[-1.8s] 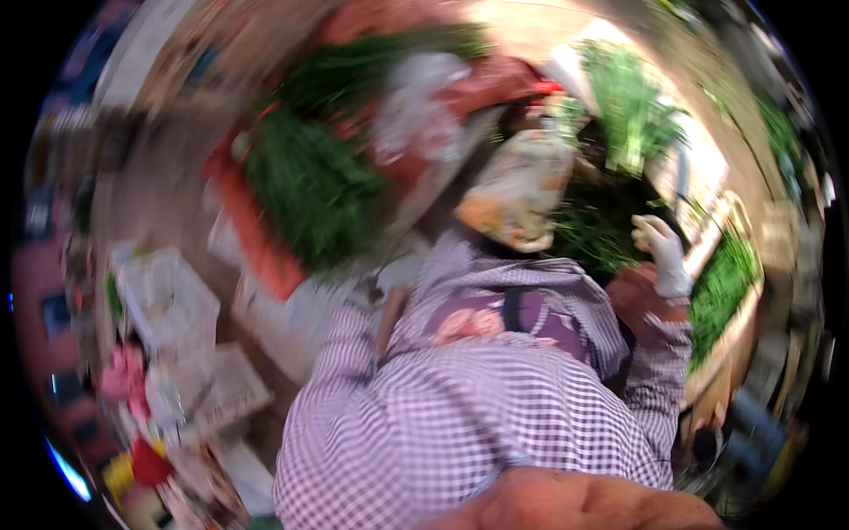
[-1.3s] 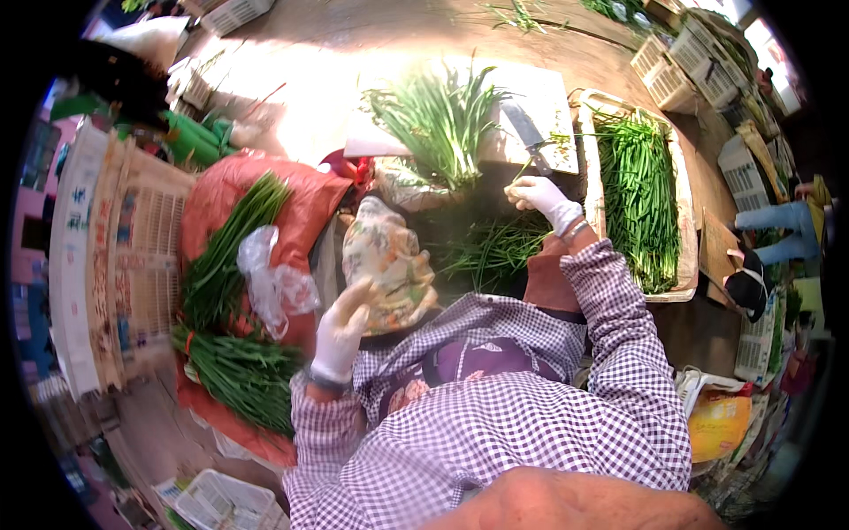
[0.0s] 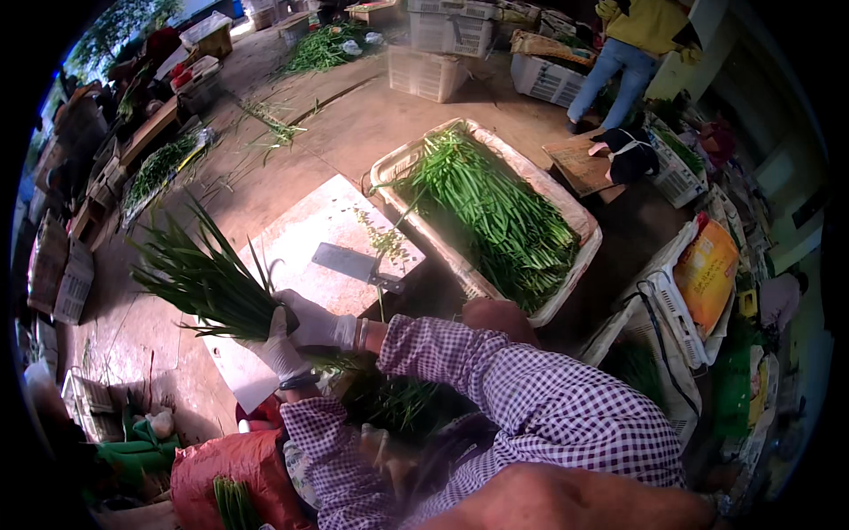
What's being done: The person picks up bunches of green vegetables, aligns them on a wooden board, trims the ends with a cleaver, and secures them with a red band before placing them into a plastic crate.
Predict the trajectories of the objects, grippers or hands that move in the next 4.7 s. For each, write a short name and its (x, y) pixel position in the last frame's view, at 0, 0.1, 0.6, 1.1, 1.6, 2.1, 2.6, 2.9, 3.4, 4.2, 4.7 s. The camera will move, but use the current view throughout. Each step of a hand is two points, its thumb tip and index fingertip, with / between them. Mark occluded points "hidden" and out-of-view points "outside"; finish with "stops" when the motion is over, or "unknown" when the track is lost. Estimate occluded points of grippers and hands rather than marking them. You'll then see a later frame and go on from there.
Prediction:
large loose bunch of green chives: (241, 302) (230, 292) (242, 277) (251, 276) (283, 276) (378, 278) (429, 273) (460, 248) (474, 250) (461, 265) (448, 265)
left hand: (280, 310)/(240, 310) (275, 304)/(239, 295) (284, 294)/(265, 275) (284, 311)/(242, 287) (283, 363)/(281, 356) (305, 388)/(321, 346) (331, 384)/(346, 390) (339, 382)/(352, 380) (360, 366)/(371, 363) (415, 361)/(415, 354) (370, 384)/(381, 383)
right hand: (279, 345)/(269, 302) (268, 336)/(259, 274) (253, 309)/(233, 259) (232, 279)/(225, 266) (258, 266)/(260, 264) (403, 171)/(403, 182) (470, 154)/(458, 158) (516, 127)/(505, 129) (530, 138)/(519, 141) (502, 179)/(496, 182) (503, 165)/(495, 169)

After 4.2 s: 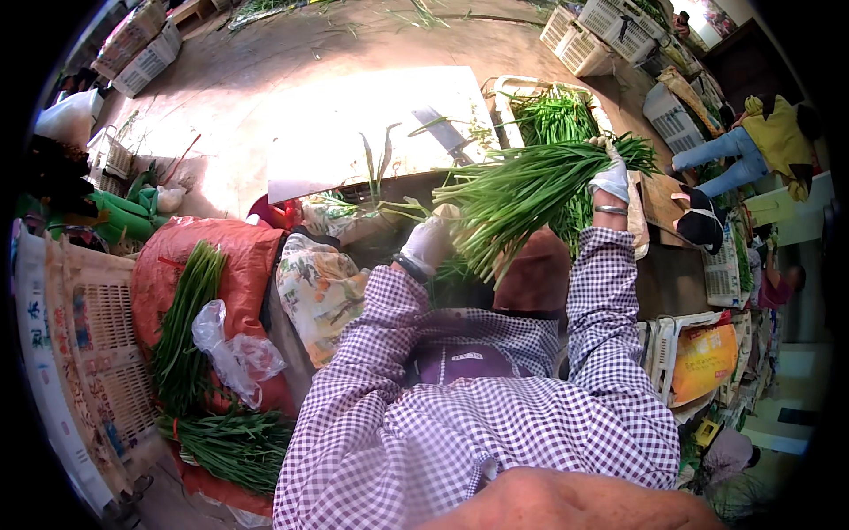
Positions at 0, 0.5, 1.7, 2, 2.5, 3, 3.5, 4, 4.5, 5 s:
large loose bunch of green chives: (540, 183) (536, 168) (540, 176) (540, 175) (551, 169) (546, 180) (549, 188) (567, 180) (548, 193) (552, 188)
left hand: (459, 228)/(462, 224) (408, 224)/(418, 230) (468, 243)/(467, 228) (463, 242)/(462, 240) (426, 277)/(423, 279) (451, 216)/(473, 211) (460, 225)/(464, 228) (441, 217)/(446, 208) (436, 204)/(442, 205) (457, 230)/(459, 223)
right hand: (608, 142)/(603, 140) (619, 126)/(612, 124) (608, 126)/(604, 124) (605, 122)/(600, 123) (618, 115)/(611, 118) (628, 129)/(622, 130) (625, 135)/(618, 130) (646, 140)/(640, 130) (632, 142)/(624, 135) (628, 132)/(617, 125)

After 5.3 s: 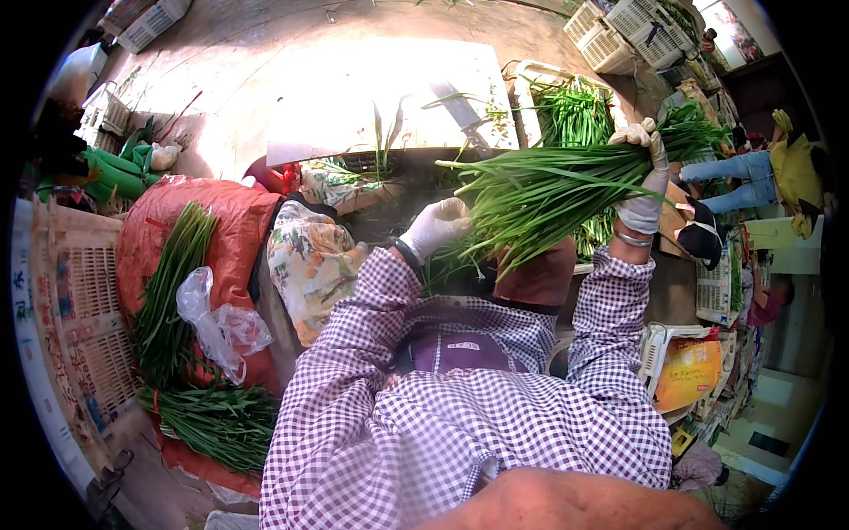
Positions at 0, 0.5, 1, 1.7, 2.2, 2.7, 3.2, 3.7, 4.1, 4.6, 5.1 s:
large loose bunch of green chives: (573, 184) (580, 189) (569, 193) (563, 176) (571, 158) (566, 157) (569, 154) (575, 158) (560, 160) (551, 152) (552, 147)
left hand: (468, 221)/(463, 220) (457, 212)/(458, 188) (467, 220)/(472, 215) (452, 209)/(484, 211) (440, 214)/(446, 213) (454, 225)/(461, 232) (443, 188)/(452, 196) (426, 236)/(421, 221) (460, 223)/(454, 215) (461, 218)/(456, 213) (478, 205)/(476, 207)
right hand: (661, 139)/(650, 128) (684, 153)/(677, 141) (659, 139)/(652, 135) (642, 130)/(636, 129) (650, 126)/(647, 126) (645, 115)/(639, 118) (637, 112)/(631, 114) (650, 119)/(642, 119) (630, 115)/(624, 116) (613, 110)/(606, 112) (595, 108)/(589, 110)

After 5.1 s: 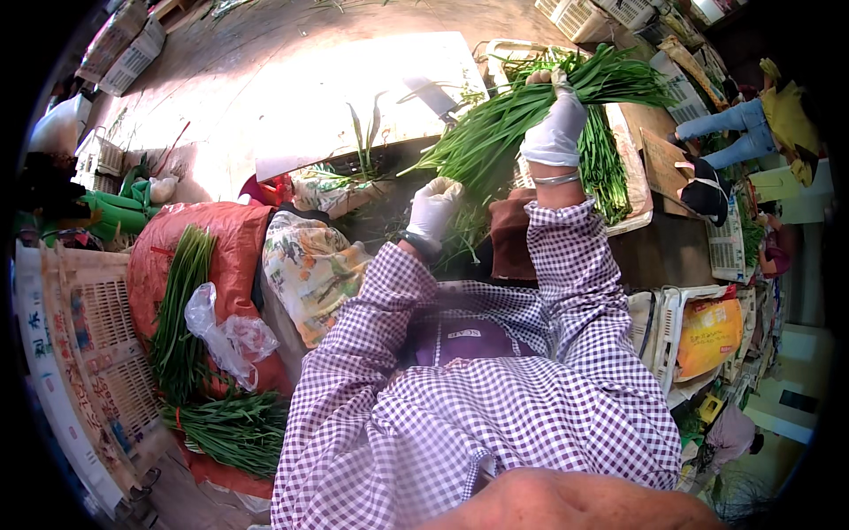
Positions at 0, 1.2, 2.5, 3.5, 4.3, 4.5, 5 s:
large loose bunch of green chives: (520, 117) (513, 129) (539, 138) (557, 151) (513, 104) (318, 210) (303, 247)
left hand: (460, 187)/(459, 190) (429, 206)/(429, 198) (439, 209)/(458, 185) (427, 245)/(434, 241) (489, 208)/(462, 143) (387, 204)/(381, 175) (226, 245)/(230, 246)
right hand: (557, 70)/(551, 73) (563, 79)/(557, 83) (616, 90)/(611, 87) (647, 102)/(639, 95) (466, 161)/(460, 136) (363, 215)/(334, 157) (436, 229)/(429, 224)

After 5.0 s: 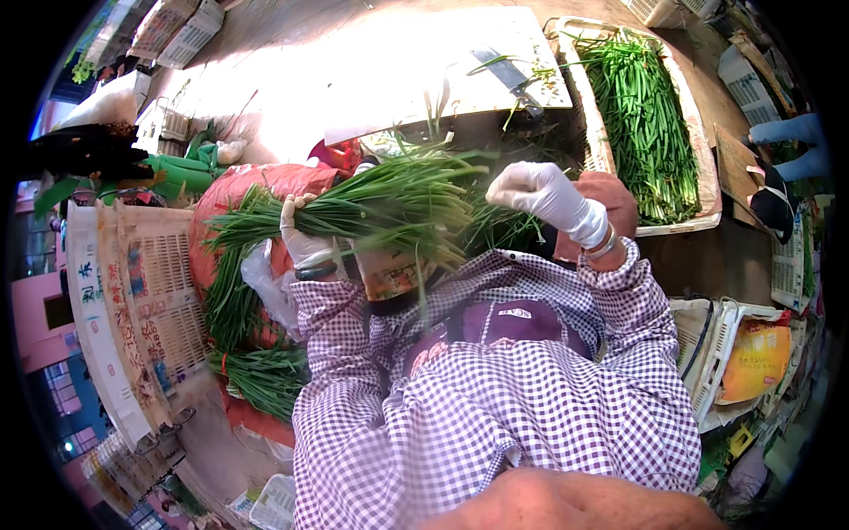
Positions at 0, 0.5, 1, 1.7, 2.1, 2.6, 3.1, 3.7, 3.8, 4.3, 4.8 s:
left hand: (288, 202)/(292, 204) (293, 206)/(295, 204) (299, 205)/(300, 202) (298, 209)/(300, 203) (290, 212)/(292, 205) (294, 215)/(297, 203) (297, 212)/(303, 197) (289, 214)/(293, 205) (289, 214)/(291, 205) (292, 214)/(295, 204) (286, 219)/(289, 209)
right hand: (497, 200)/(491, 194) (434, 234)/(419, 219) (442, 241)/(430, 234) (448, 249)/(443, 234) (418, 284)/(409, 266) (441, 253)/(423, 235) (492, 246)/(494, 245) (467, 168)/(470, 158) (462, 179)/(463, 167) (441, 207)/(448, 207) (423, 221)/(424, 215)

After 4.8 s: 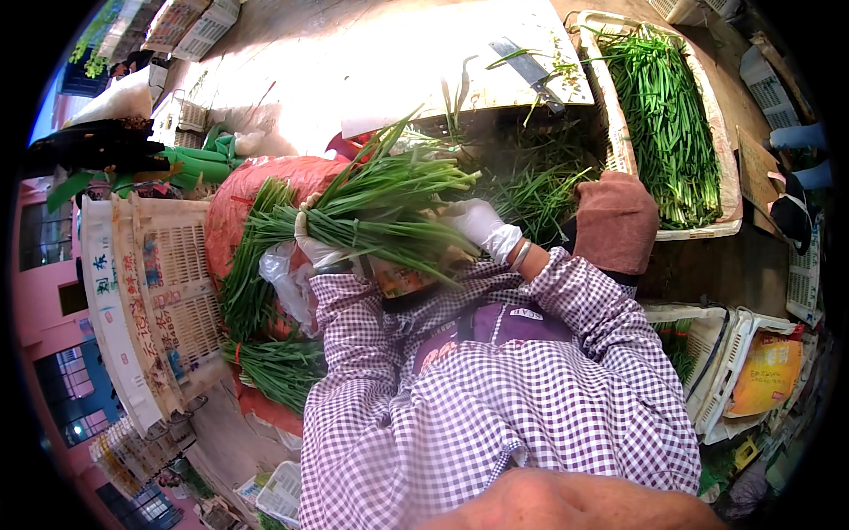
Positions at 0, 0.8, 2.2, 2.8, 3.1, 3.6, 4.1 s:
right hand: (440, 219)/(441, 212) (537, 207)/(538, 202) (460, 223)/(453, 219) (550, 205)/(552, 184) (468, 235)/(459, 225) (455, 251)/(454, 241) (436, 253)/(441, 247)

